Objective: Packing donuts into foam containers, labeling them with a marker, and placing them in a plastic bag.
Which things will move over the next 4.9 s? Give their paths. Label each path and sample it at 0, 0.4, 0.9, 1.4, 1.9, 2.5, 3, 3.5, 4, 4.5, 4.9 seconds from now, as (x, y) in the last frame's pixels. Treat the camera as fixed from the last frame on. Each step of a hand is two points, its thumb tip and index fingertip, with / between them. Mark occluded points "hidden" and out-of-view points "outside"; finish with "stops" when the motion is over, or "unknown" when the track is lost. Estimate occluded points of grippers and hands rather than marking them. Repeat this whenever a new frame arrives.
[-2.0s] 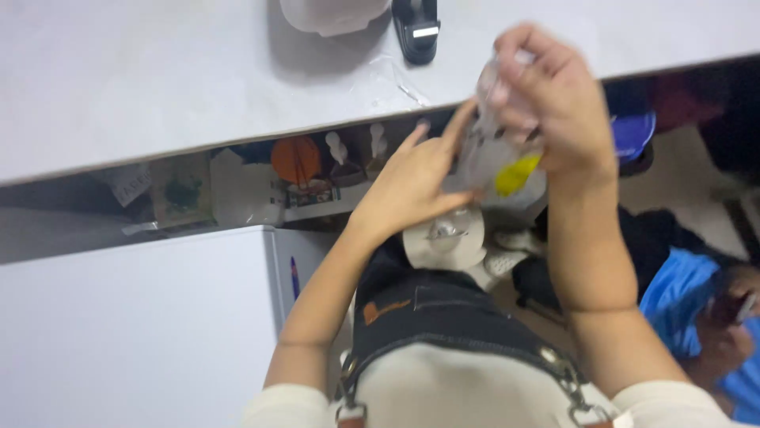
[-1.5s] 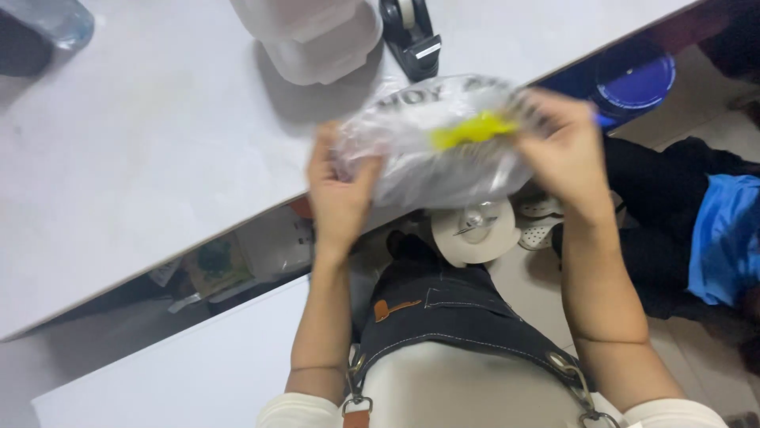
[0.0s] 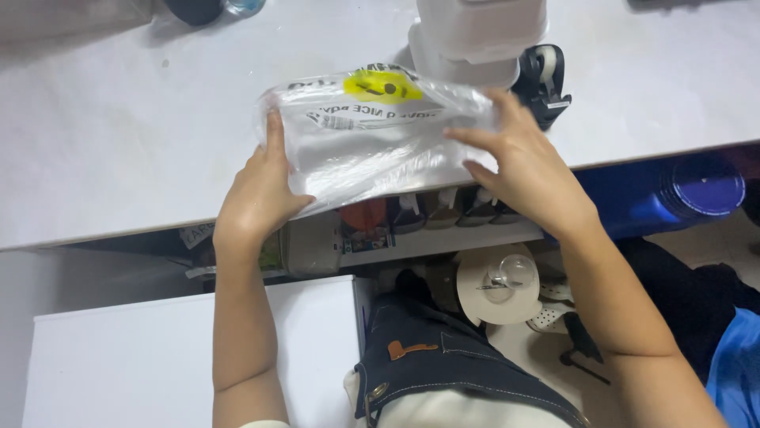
clear plastic bag with yellow smiley: (374, 137) (370, 166) (373, 161) (374, 155) (337, 124) (318, 117) (320, 122) (312, 127) (302, 125) (302, 134) (288, 129)
white foam container labeled strawberry sprinkles: hidden outside outside (420, 25) (374, 118) (379, 108) (343, 129) stops
white foam container labeled strawberry mallows: (481, 30) (481, 30) (481, 30) (481, 30) (481, 30) (481, 30) (480, 13) (396, 62) (282, 128) (266, 137) (248, 132)
left hand: (309, 205)/(266, 109) (301, 194)/(270, 106) (304, 126)/(290, 98) (289, 121)/(296, 98) (275, 150)/(258, 104) (271, 158)/(260, 106) (269, 154)/(262, 101) (251, 150)/(241, 97) (216, 151)/(218, 99) (196, 129)/(200, 95) (174, 134)/(166, 101)
right hand: (471, 179)/(448, 136) outside unknown

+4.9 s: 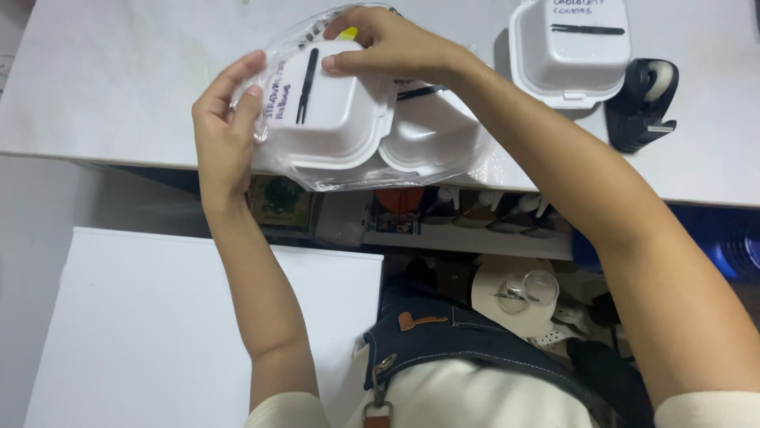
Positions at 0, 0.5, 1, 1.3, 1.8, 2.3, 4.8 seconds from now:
clear plastic bag with yellow smiley: (368, 107) (357, 112) (357, 115) (355, 116) (353, 121) (383, 121) (380, 105)
white foam container labeled strawberry mallows: (323, 101) (303, 123) (304, 121) (308, 122) (322, 136) stops
white foam container labeled chocolate cookies: (572, 48) (572, 48) (572, 48) (572, 48) (572, 48) (572, 48) (370, 107)
left hand: (255, 89)/(253, 53) (228, 90)/(231, 101) (222, 103)/(231, 112) (244, 120)/(253, 130) (223, 121)/(206, 122) (423, 183)/(391, 88) (317, 2)/(304, 0)
right hand: (332, 76)/(331, 32) (308, 102)/(330, 63) (333, 162)/(302, 89) (321, 152)/(326, 94) (374, 159)/(360, 109) (511, 116)/(519, 117) (372, 145)/(325, 100)

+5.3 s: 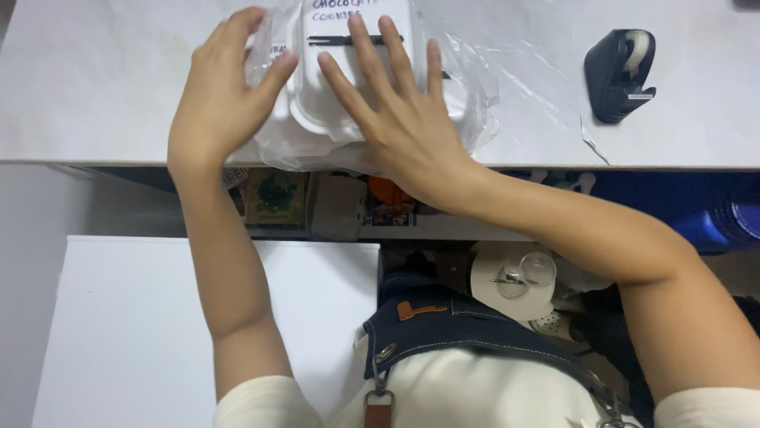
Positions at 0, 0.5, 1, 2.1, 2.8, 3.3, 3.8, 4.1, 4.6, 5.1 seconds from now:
clear plastic bag with yellow smiley: (370, 89) (371, 102) (368, 106) (390, 103) (392, 108) (369, 121) (372, 119) stops
white foam container labeled strawberry mallows: (285, 89) (285, 89) (285, 89) (285, 89) (285, 89) (285, 89) (285, 89) (303, 126) (301, 99) (329, 111)
white foam container labeled chocolate cookies: (359, 62) (387, 75) stops
left hand: (298, 55)/(261, 1) (277, 146)/(259, 137) (187, 75)/(183, 95) (409, 165)/(377, 96) (379, 194)/(361, 126) (250, 167)/(257, 158) (298, 175)/(324, 172) (308, 178)/(320, 174) (291, 170)/(313, 171) (357, 140)/(362, 117)
right hand: (363, 150)/(322, 58) (481, 115)/(487, 111) (589, 10)/(558, 36) (418, 3)/(390, 37) (541, 80)/(528, 91) (437, 107)/(442, 76) (368, 163)/(362, 152) (352, 163)/(322, 145) (346, 144)/(313, 142) (438, 102)/(444, 103)

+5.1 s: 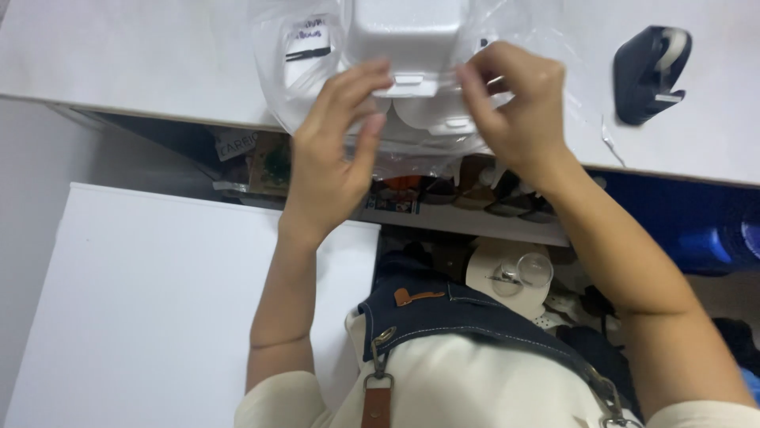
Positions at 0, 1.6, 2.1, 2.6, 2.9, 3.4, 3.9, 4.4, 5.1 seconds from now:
clear plastic bag with yellow smiley: (380, 83) (398, 80) (391, 77) (385, 60) (389, 64) (390, 51) (403, 58) (401, 70) (378, 67)
white foam container labeled strawberry sprinkles: (442, 97) (442, 97) (442, 97) (443, 52) (442, 55) (447, 27) (456, 39) stops
white foam container labeled strawberry mallows: (316, 69) (316, 69) (316, 69) (316, 69) (316, 69) (316, 69) (316, 69) (347, 72) (339, 66)
white foam container labeled chocolate cookies: (406, 33) (558, 14) (558, 1) (574, 3) stops
left hand: (367, 105)/(374, 82) (437, 162)/(429, 136) (434, 186)/(411, 135) (424, 159)/(431, 135) (423, 150)/(431, 132) (434, 118)/(440, 106) (456, 144)/(465, 131) (344, 155)/(349, 146) (229, 51)/(235, 23)
right hand: (452, 80)/(457, 82) outside (543, 1)/outside (425, 105)/(395, 36) (448, 119)/(424, 15) (438, 66)/(399, 10) (443, 76)/(410, 35) (360, 138)/(311, 81) (368, 77)/(309, 77)

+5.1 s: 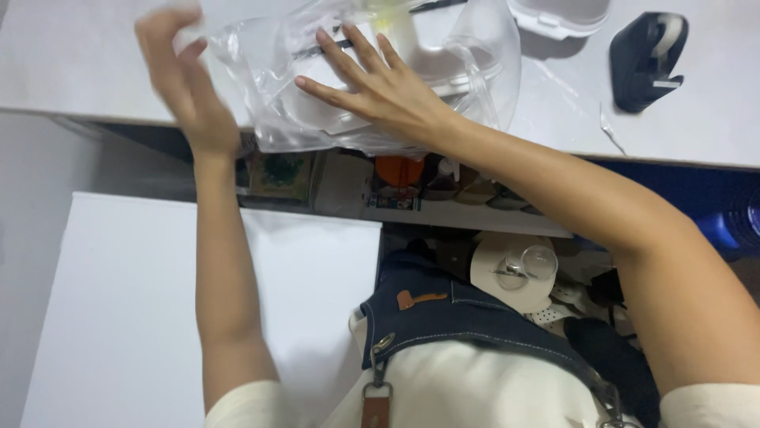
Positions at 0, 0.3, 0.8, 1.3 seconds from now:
clear plastic bag with yellow smiley: (374, 71) (394, 74) (392, 75) (384, 61)
left hand: (226, 65)/(231, 36) (281, 60)/(291, 47) (278, 60)/(285, 62) (295, 107)/(270, 78)
right hand: (365, 80)/(306, 84) (369, 94)/(318, 92) (374, 93)/(331, 83) (367, 94)/(307, 74)

